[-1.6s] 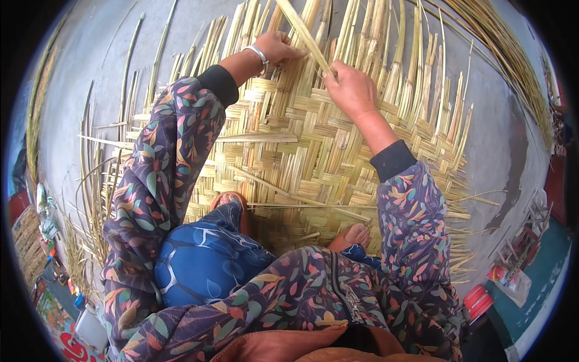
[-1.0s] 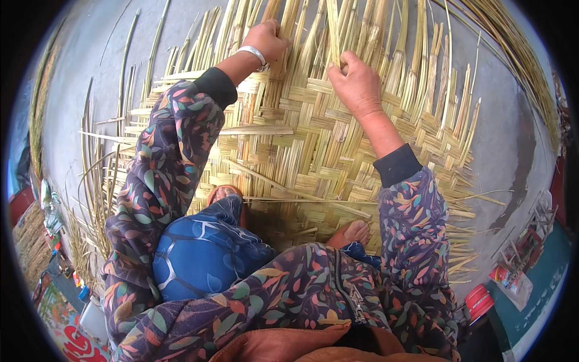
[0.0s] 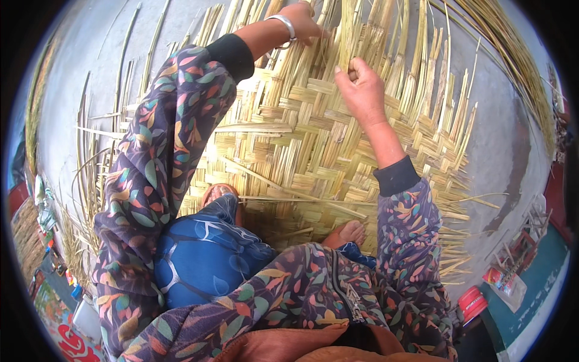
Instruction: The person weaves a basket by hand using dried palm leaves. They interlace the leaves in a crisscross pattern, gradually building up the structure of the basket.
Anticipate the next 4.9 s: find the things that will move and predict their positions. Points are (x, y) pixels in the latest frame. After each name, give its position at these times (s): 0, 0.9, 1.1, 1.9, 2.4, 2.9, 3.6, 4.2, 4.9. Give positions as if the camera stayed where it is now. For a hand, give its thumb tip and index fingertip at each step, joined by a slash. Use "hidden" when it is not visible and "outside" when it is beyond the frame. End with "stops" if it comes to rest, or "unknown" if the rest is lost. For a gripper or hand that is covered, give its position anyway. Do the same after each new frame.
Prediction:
flat pale palm strip: (346, 32) (368, 31) (375, 32) (243, 52) (248, 57) (232, 58) (243, 31) (254, 30) (249, 33)
left hand: (328, 33)/(315, 28) (336, 42)/(322, 37) (328, 37)/(325, 37) (268, 63)/(275, 57) (290, 59)/(273, 59) (266, 60)/(254, 59) (231, 38)/(232, 38) (239, 40)/(233, 38) (235, 49)/(238, 38)
right hand: (340, 71)/(350, 78) (346, 69)/(350, 79) (347, 65)/(348, 71) (345, 87)/(337, 75) (344, 98)/(335, 81) (338, 95)/(331, 82) (265, 61)/(276, 62) (263, 65)/(273, 67) (257, 69)/(267, 69)

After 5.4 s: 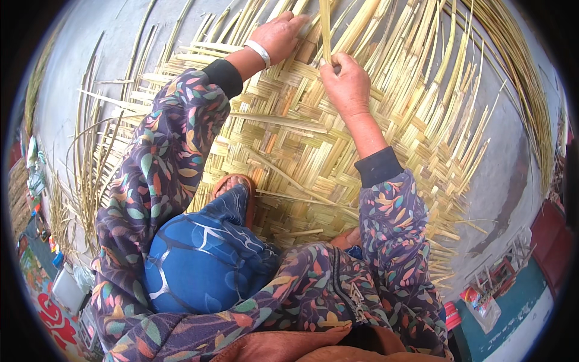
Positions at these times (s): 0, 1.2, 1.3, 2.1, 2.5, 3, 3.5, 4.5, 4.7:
flat pale palm strip: (326, 27) (289, 14) (289, 15) (232, 35) (237, 43) (232, 48) stops
long palm strip: (271, 119) (271, 119) (271, 119) (271, 119) (271, 119) (245, 107) (318, 104) (421, 116) (466, 104)
left hand: (296, 34)/(304, 23) (307, 39)/(311, 37) (306, 39)/(310, 37) (275, 49)/(276, 43) (264, 49)/(269, 45) (236, 117)/(246, 124) (309, 78)/(324, 64) (345, 56)/(350, 45) (328, 36)/(328, 31)
right hand: (325, 64)/(332, 67) (318, 63)/(324, 63) (318, 64)/(324, 64) (326, 81)/(322, 65) (321, 89)/(315, 71) (287, 125)/(284, 117) (312, 163)/(303, 158) (488, 242)/(490, 243) (465, 265)/(469, 265)

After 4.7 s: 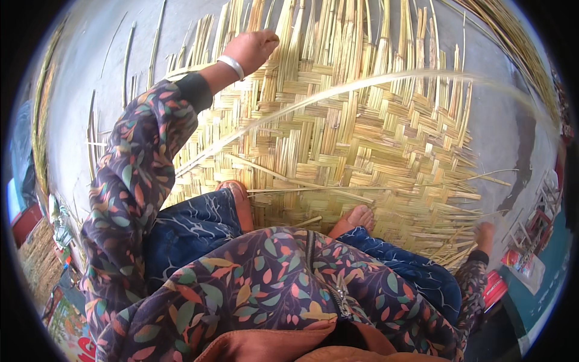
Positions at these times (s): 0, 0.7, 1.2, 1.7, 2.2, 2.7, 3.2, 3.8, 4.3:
long palm strip: (421, 74) (432, 284) (405, 104) (420, 62) (399, 40) (375, 14) (385, 34) (389, 51) (396, 62)
left hand: (266, 47)/(266, 44) (271, 156)/(274, 151) (215, 52)/(205, 53) outside (295, 25)/(281, 18) (326, 7)/(312, 9) (321, 4)/(317, 1) outside outside
right hand: (481, 218)/(485, 216) (458, 150)/(454, 149) (426, 135)/(424, 132) (413, 121)/(407, 122) (400, 62)/(393, 60) (370, 22)/(365, 20) (377, 18)/(370, 16) (386, 20)/(375, 18) (383, 23)/(372, 18)

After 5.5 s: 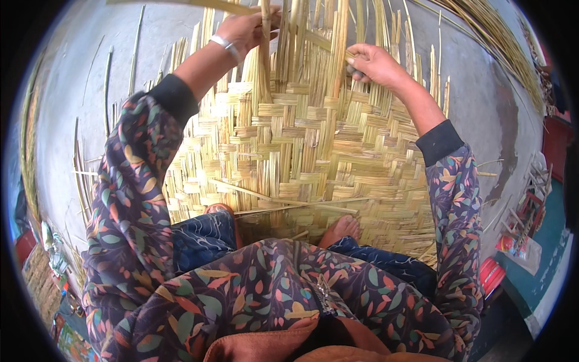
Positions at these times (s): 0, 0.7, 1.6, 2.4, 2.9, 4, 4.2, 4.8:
long palm strip: (321, 42) (293, 80) (296, 82) (262, 81) (245, 74) (264, 66) (260, 70) (263, 81)
left hand: (271, 14)/(278, 17) (262, 78)/(260, 71) (264, 78)/(254, 75) (239, 80)/(231, 82) (231, 62)/(233, 58) (250, 64)/(248, 63) (246, 65)/(248, 63) (233, 76)/(232, 71)
right hand: (349, 59)/(345, 58) (352, 85)/(359, 82) (358, 83)/(365, 84) (337, 79)/(339, 78) (262, 80)/(269, 78) (265, 72)/(266, 66) (260, 75)/(262, 68) (279, 85)/(270, 78)

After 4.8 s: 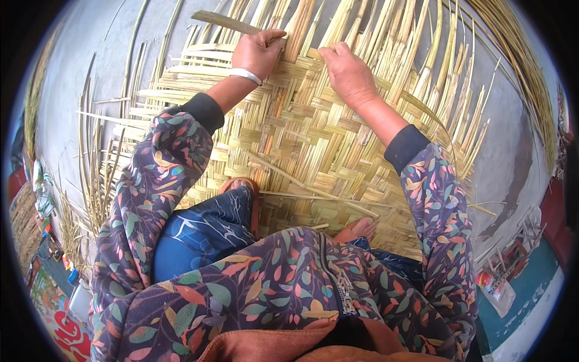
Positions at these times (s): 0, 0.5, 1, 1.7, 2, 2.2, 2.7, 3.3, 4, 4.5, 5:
long palm strip: (315, 54) (310, 62) (401, 95) (444, 125) (467, 143) (476, 153) (482, 165) (481, 158) (487, 163) (482, 141) (403, 102)
tapered palm strip offcut: hidden hidden hidden hidden hidden hidden hidden hidden hidden (511, 200) (411, 173)
left hand: (282, 40)/(281, 34) (281, 82)/(283, 59) (286, 89)/(291, 65) (412, 110)/(419, 96) (456, 141)/(452, 135) (467, 149)/(461, 147) (478, 164)/(472, 161) (474, 148)/(468, 143) (481, 162)/(479, 156) (490, 135)/(483, 130) (390, 96)/(391, 90)
right hand: (331, 64)/(324, 53) (334, 82)/(322, 66) (429, 151)/(427, 143) (474, 136)/(471, 139) (481, 146)/(476, 145) (485, 164)/(481, 160) (490, 171)/(485, 166) (491, 166)/(485, 161) (496, 171)/(486, 172) (506, 188)/(500, 182) (349, 216)/(344, 228)

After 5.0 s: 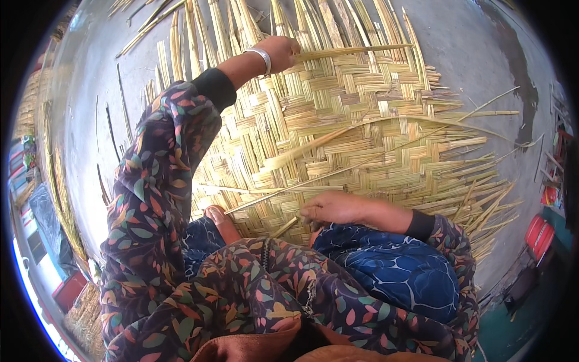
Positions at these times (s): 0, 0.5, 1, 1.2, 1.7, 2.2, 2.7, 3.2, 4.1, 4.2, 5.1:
long palm strip: (317, 54) (289, 31) (272, 29) (276, 28) (280, 33) (297, 42) (326, 43) (328, 49) (355, 40) (356, 36) (369, 38)
left hand: (297, 59)/(297, 52) (288, 45)/(281, 44) (280, 40)/(273, 41) (281, 38)/(274, 40) (280, 38)/(275, 41) (292, 48)/(292, 41) (273, 58)/(272, 41) (281, 72)/(281, 58) (339, 45)/(329, 44) (338, 45)/(327, 44) (349, 40)/(335, 38)
right hand: (303, 207)/(309, 218) (308, 32)/(308, 33) (299, 25)/(313, 22) (292, 17)/(306, 20) (288, 27)/(295, 26) (297, 23)/(295, 21) (330, 39)/(332, 38) (336, 46)/(335, 44) (393, 34)/(386, 29) (386, 27)/(379, 25) (355, 22)/(361, 21)

